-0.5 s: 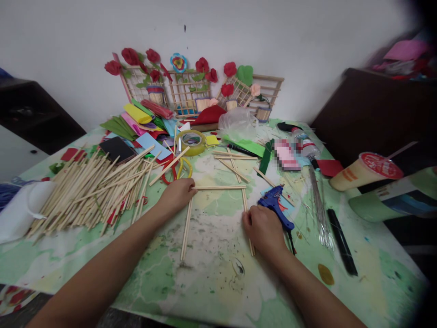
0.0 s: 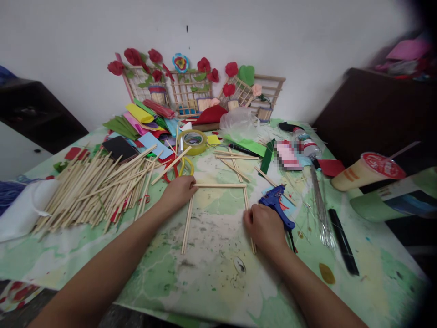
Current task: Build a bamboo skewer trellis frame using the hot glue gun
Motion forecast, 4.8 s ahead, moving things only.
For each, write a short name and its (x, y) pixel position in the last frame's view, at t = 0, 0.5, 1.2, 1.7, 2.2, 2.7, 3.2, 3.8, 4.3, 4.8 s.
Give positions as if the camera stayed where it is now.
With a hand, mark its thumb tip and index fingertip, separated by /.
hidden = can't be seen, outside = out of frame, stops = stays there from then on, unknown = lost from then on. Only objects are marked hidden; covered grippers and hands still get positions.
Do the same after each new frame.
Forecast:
left hand: (196, 186)/(194, 188) (196, 186)/(196, 186) (197, 185)/(198, 187) (197, 186)/(197, 183) (190, 188)/(181, 196) (194, 198)/(184, 203) (196, 194)/(187, 198) (197, 195)/(187, 199) (196, 195)/(187, 199) (197, 186)/(197, 181)
right hand: (249, 211)/(252, 219) (249, 210)/(252, 219) (249, 210)/(252, 219) (249, 210)/(252, 219) (251, 212)/(254, 222) (251, 213)/(254, 223) (249, 212)/(253, 221) (250, 213)/(253, 221) (249, 213)/(252, 220) (254, 194)/(254, 194)

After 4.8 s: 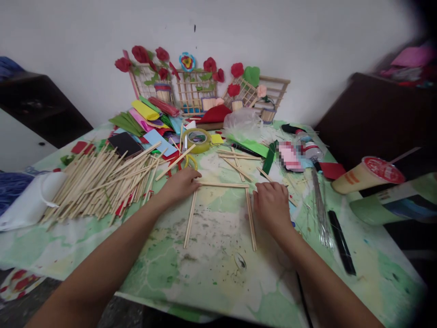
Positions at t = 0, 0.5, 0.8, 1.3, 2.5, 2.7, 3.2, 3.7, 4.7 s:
left hand: (200, 183)/(200, 179) (201, 186)/(200, 184) (200, 186)/(198, 187) (191, 185)/(188, 189) (198, 189)/(190, 192) (200, 191)/(191, 194) (196, 192)/(191, 196) (196, 191)/(192, 195) (198, 186)/(191, 192)
right hand: (256, 194)/(256, 194) (252, 193)/(251, 191) (253, 192)/(249, 192) (254, 200)/(252, 202) (237, 198)/(236, 197) (228, 188)/(225, 183) (227, 187)/(226, 189) (229, 187)/(227, 190) (253, 195)/(249, 196)

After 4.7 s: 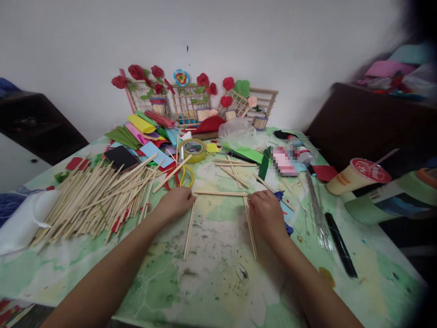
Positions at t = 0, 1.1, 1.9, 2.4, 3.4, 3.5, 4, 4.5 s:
left hand: (196, 196)/(189, 203) (197, 190)/(197, 190) (201, 193)/(201, 197) (202, 193)/(202, 196) (193, 189)/(187, 196) (194, 194)/(186, 201) (198, 207)/(188, 210) (196, 205)/(189, 209)
right hand: (251, 202)/(247, 203) (249, 212)/(254, 222) (248, 215)/(252, 225) stops

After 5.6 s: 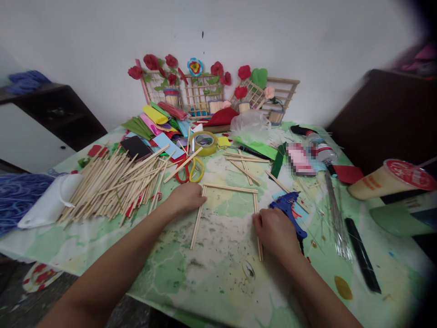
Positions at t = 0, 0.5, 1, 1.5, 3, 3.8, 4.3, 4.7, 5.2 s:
pair of bamboo skewers: hidden hidden hidden hidden (243, 172) (253, 170) (224, 205) (221, 236) (222, 243)
left hand: (205, 197)/(197, 201) (205, 197)/(197, 202) (209, 186)/(211, 186) (209, 185)/(209, 189) (202, 175)/(203, 178) (200, 171)/(202, 174) (195, 198)/(197, 189) (194, 242)/(198, 231) (195, 254)/(198, 243)
right hand: (258, 214)/(261, 224) (257, 214)/(260, 224) (257, 214)/(261, 224) (257, 215)/(260, 224) (257, 177)/(260, 180) (266, 181)/(269, 187) (250, 215)/(251, 222) (252, 242)/(249, 245) (250, 246)/(250, 251)

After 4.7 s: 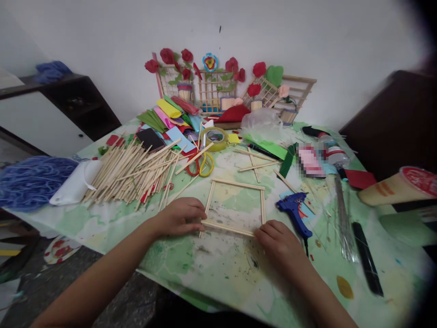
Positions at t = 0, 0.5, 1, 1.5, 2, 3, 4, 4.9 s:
pair of bamboo skewers: (229, 228) (229, 234) (228, 236) (232, 238) stops
left hand: (204, 230)/(208, 221) (205, 242)/(207, 232) (204, 236)/(205, 232) (202, 235)/(204, 231) (202, 233)/(204, 231) (202, 231)/(204, 231) (204, 234)/(205, 231) (203, 235)/(203, 232)
right hand: (258, 236)/(255, 239) (255, 239)/(256, 244) (254, 238)/(254, 244) (268, 244)/(272, 249) (270, 245)/(275, 254) (266, 249)/(274, 254) stops

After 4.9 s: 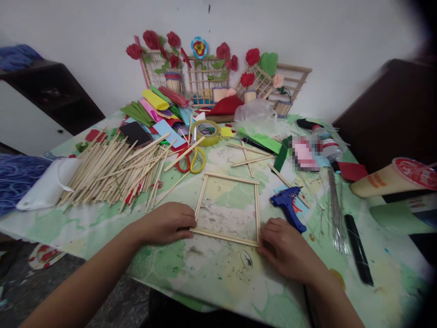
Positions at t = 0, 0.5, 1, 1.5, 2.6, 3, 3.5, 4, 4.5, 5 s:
left hand: (194, 235)/(194, 232) (198, 198)/(198, 199) (203, 170)/(205, 170) (207, 171)/(208, 173) (207, 173)/(208, 173) (207, 173)/(208, 174) (207, 172)/(208, 174) (208, 171)/(209, 173) (208, 173)/(210, 172) (209, 175)/(211, 173)
right hand: (261, 246)/(267, 252) (269, 222)/(272, 229) (286, 204)/(285, 209) (287, 203)/(288, 206) (284, 192)/(282, 191) (262, 182)/(260, 186) (261, 180)/(260, 186) (260, 169)/(256, 174) (260, 176)/(261, 185) (258, 178)/(259, 186)

